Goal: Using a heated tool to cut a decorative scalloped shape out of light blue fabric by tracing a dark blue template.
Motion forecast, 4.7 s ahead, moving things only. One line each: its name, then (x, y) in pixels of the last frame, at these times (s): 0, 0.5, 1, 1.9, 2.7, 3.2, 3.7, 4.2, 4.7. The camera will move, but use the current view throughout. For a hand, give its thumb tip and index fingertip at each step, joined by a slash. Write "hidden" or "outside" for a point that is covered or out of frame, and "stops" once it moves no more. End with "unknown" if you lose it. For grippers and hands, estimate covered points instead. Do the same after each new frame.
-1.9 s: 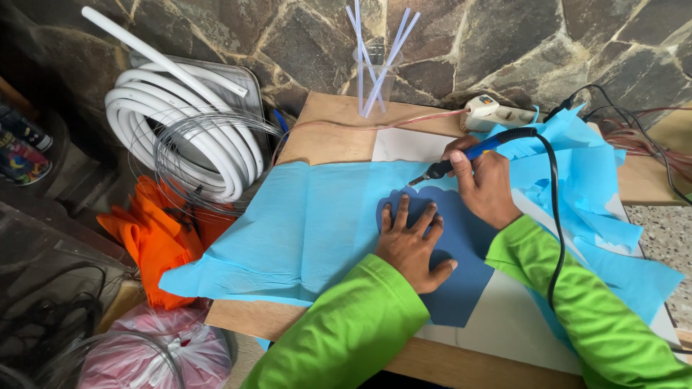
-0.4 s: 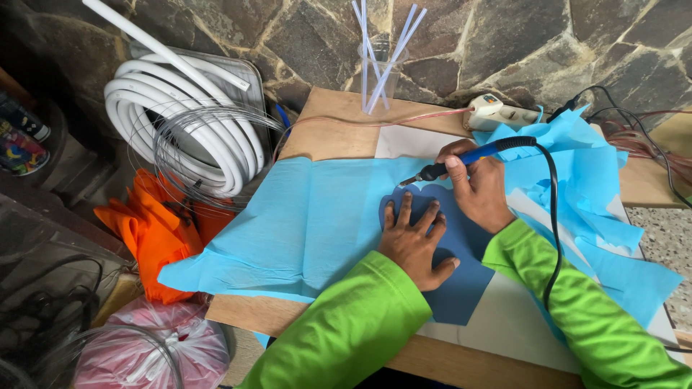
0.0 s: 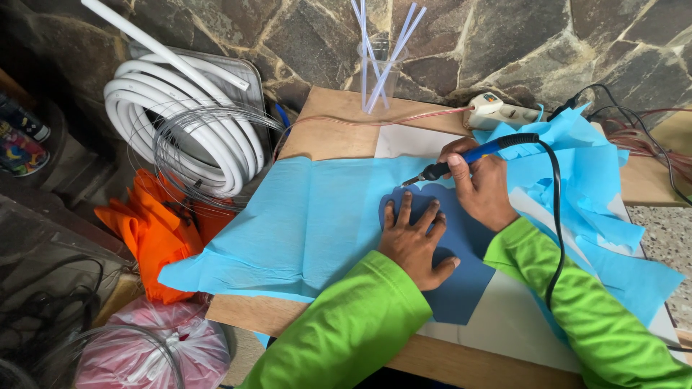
blue and black soldering iron: (466, 158) (464, 160) (458, 161) (454, 164) (456, 162) (452, 166) (446, 170) (443, 171) (448, 166)
right hand: (456, 154)/(444, 159) (454, 155)/(443, 160) (447, 157)/(436, 161) (442, 159)/(432, 165) (443, 159)/(434, 165) (440, 161)/(430, 166) (433, 164)/(425, 168) (428, 167)/(421, 171) (434, 161)/(427, 165)

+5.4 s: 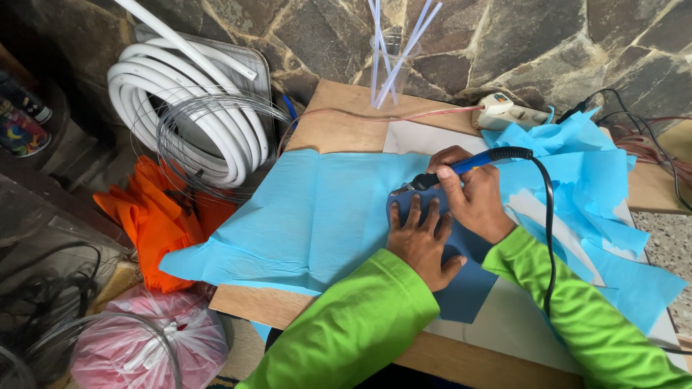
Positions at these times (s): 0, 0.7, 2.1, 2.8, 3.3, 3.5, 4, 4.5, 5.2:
blue and black soldering iron: (457, 169) (453, 171) (452, 174) outside outside outside (465, 327) (453, 330) (488, 360)
left hand: (462, 260)/(448, 215) (462, 262)/(448, 214) (463, 262)/(449, 214) (457, 259)/(443, 217) (413, 247)/(433, 210) (415, 250)/(434, 213) (420, 255)/(437, 215) (420, 257)/(437, 218) (423, 263)/(435, 218)
right hand: (443, 163)/(434, 168) (440, 165)/(430, 172) (437, 168)/(430, 173) outside outside (494, 381)/(499, 369) (447, 318)/(455, 310) (438, 319)/(445, 314) (470, 338)/(467, 344)

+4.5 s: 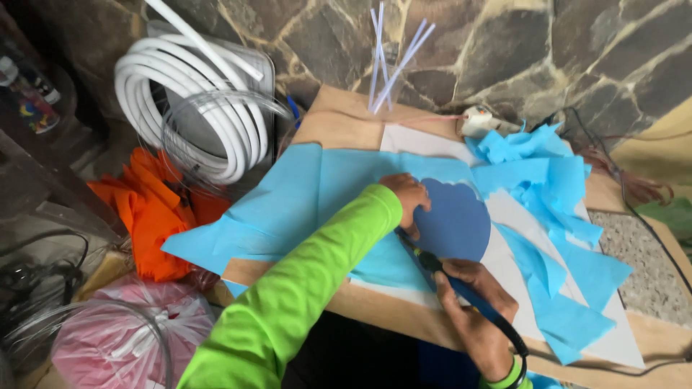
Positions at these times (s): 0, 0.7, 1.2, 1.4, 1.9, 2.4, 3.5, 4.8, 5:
blue and black soldering iron: (452, 281) (482, 302) (495, 318) (500, 325) (518, 346) (531, 356) (460, 286) (501, 321) (511, 333)
left hand: (416, 239)/(430, 206) (419, 243)/(428, 206) (424, 254)/(428, 206) (425, 260)/(430, 205) (424, 261)/(431, 205) (425, 261)/(431, 206) (414, 235)/(427, 206) (422, 255)/(428, 207) (424, 260)/(429, 207)
right hand: (440, 272)/(445, 269) (467, 286)/(464, 291) (486, 305)/(480, 308) (488, 308)/(486, 315) (503, 326)/(500, 336) (516, 338)/(515, 351) (447, 276)/(447, 277) (487, 306)/(481, 312) (495, 315)/(490, 324)

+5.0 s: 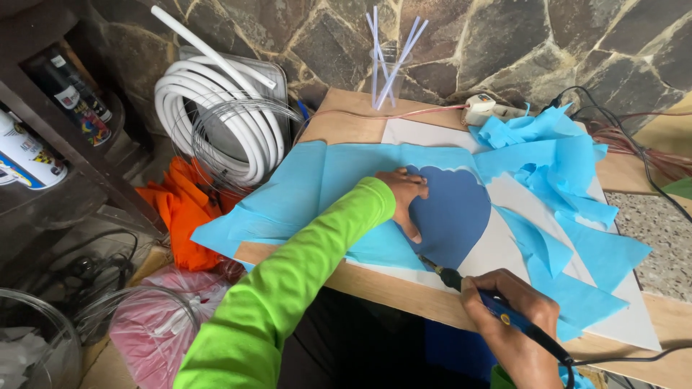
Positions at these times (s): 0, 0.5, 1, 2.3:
blue and black soldering iron: (489, 301) (500, 319) (579, 303) (433, 191)
left hand: (417, 243)/(427, 195) (418, 242)/(429, 196) (416, 241)/(428, 196) (405, 254)/(380, 198)
right hand: (473, 285)/(468, 294) (484, 304)/(483, 311) (542, 321)/(562, 274) (422, 204)/(426, 197)

